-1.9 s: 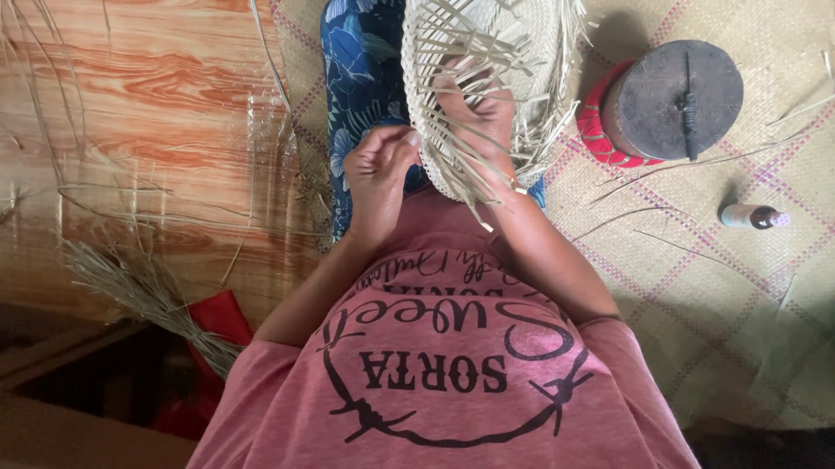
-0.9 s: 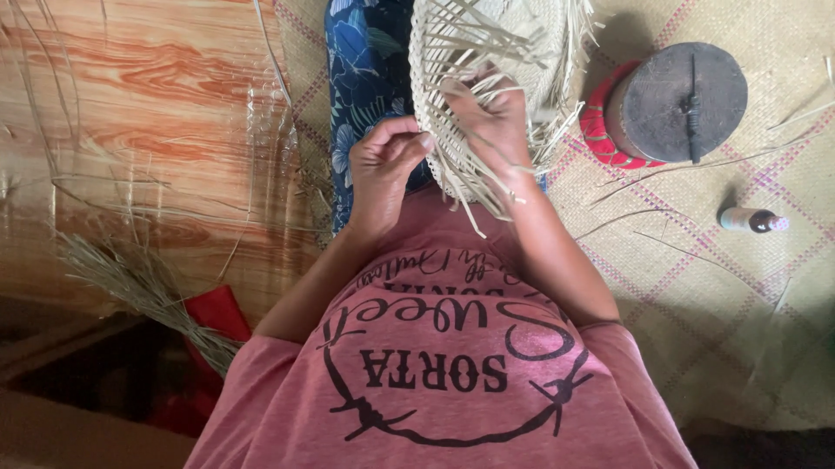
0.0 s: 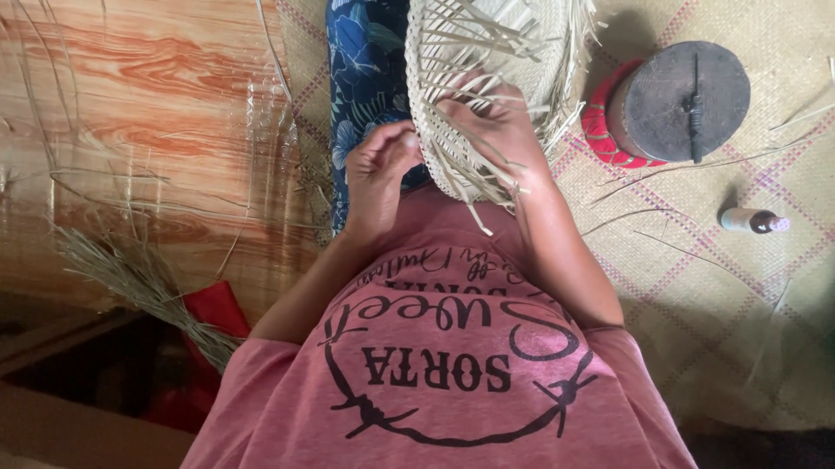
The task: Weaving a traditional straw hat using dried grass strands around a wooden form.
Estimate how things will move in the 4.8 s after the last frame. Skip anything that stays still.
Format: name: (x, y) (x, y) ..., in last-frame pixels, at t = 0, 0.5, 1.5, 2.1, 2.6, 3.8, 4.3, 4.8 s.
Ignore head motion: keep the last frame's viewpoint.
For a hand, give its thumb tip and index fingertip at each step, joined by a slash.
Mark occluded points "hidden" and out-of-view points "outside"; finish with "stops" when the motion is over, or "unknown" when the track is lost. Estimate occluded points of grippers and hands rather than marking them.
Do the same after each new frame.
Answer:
left hand: (414, 145)/(418, 129) (429, 153)/(425, 133) (430, 148)/(429, 130) (428, 141)/(420, 115) (425, 141)/(425, 120) (431, 143)/(427, 119) (429, 140)/(425, 114) (434, 141)/(431, 118)
right hand: (437, 108)/(443, 103) (440, 108)/(440, 107) (448, 94)/(447, 78) (456, 114)/(455, 96) (472, 80)/(469, 64) (461, 96)/(475, 66) (452, 109)/(455, 74) (462, 112)/(488, 75)

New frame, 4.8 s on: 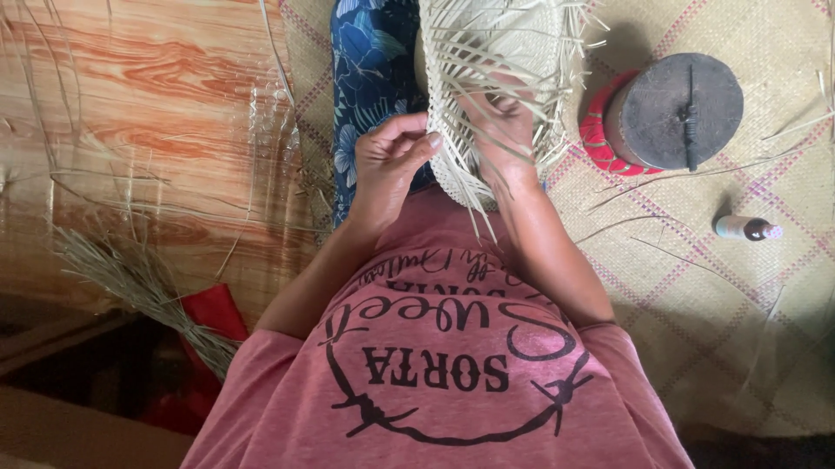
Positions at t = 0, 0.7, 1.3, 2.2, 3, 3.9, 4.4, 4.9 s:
partly woven straw hat: (500, 86) (498, 88) (501, 88) (500, 67) (501, 2) (501, 45) (492, 52) (485, 52)
left hand: (437, 146)/(435, 122) (434, 143)/(431, 119) (432, 147)/(430, 134) (426, 12)/(433, 14) (393, 109)/(387, 92) (439, 153)/(424, 114) (420, 163)/(404, 107) (446, 126)/(409, 89)
right hand: (464, 119)/(490, 83) (459, 103)/(466, 77) (472, 99)/(469, 84) (478, 105)/(495, 62) (473, 117)/(470, 96) (462, 103)/(457, 88) (459, 88)/(462, 64) (455, 92)/(453, 75)

